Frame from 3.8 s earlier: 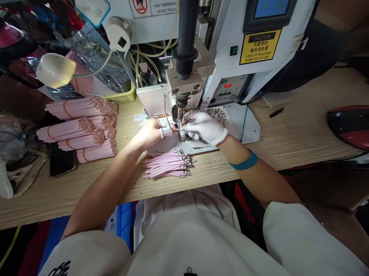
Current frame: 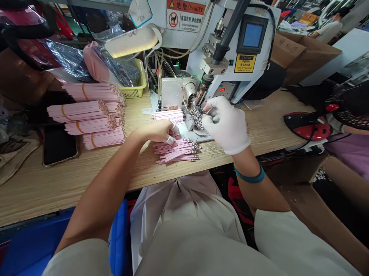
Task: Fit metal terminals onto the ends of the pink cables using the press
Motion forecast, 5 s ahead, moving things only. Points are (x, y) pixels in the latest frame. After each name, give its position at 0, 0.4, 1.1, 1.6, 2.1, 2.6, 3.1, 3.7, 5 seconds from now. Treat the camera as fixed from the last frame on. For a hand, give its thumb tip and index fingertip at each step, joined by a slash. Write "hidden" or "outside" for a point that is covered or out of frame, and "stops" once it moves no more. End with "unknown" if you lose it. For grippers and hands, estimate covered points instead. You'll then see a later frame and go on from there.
pink cable: hidden hidden hidden hidden hidden (176, 121) (180, 123) (185, 122) (182, 119)
left hand: (173, 144)/(176, 141) (173, 145)/(176, 141) (131, 142)/(120, 150) (187, 144)/(176, 155) (171, 120)/(171, 122) (171, 126)/(173, 129) (181, 123)/(177, 128) (189, 124)/(180, 127) (183, 124)/(183, 125)

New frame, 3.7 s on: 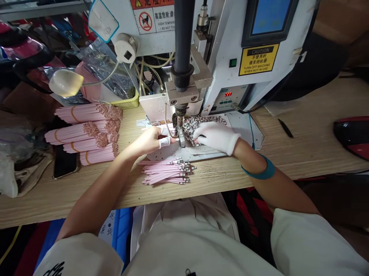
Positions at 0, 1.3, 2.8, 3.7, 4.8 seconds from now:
pink cable: (172, 140) (170, 136) (167, 184) stops
left hand: (176, 144)/(168, 145) (171, 141)/(173, 142) (161, 146)/(165, 146) (159, 142)/(162, 143) (176, 141)/(170, 144)
right hand: (195, 138)/(195, 141) (181, 134)/(184, 130) (191, 135)/(186, 135) (182, 137)/(185, 134) (182, 134)/(183, 131)

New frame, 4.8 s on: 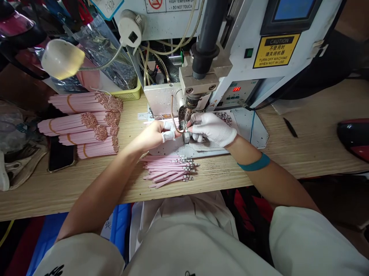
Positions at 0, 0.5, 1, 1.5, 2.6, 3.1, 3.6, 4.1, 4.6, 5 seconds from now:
pink cable: hidden hidden hidden hidden hidden hidden (141, 133) (137, 137) (145, 143) (169, 133)
left hand: (181, 137)/(174, 139) (179, 136)/(177, 138) (176, 135)/(173, 137) (175, 140)/(176, 141) (166, 129)/(169, 132) (162, 141)/(159, 140) (146, 130)/(147, 137) (132, 131)/(136, 138) (154, 145)/(153, 152) (177, 138)/(171, 141)

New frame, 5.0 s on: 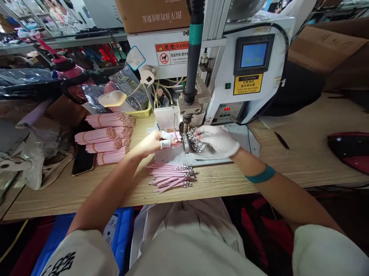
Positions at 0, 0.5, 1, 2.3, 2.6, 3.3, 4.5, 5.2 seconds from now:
pink cable: (172, 143) (177, 140) hidden (178, 140) (177, 145) (169, 165) stops
small metal terminal: hidden (187, 140) (187, 139) (186, 140) (185, 145) (182, 158) stops
right hand: (197, 139)/(196, 136) (188, 141)/(190, 137) (188, 141)/(189, 137) (187, 141)/(189, 137) (198, 132)/(197, 130) (208, 144)/(205, 145) (187, 141)/(188, 137) (187, 141)/(189, 137)

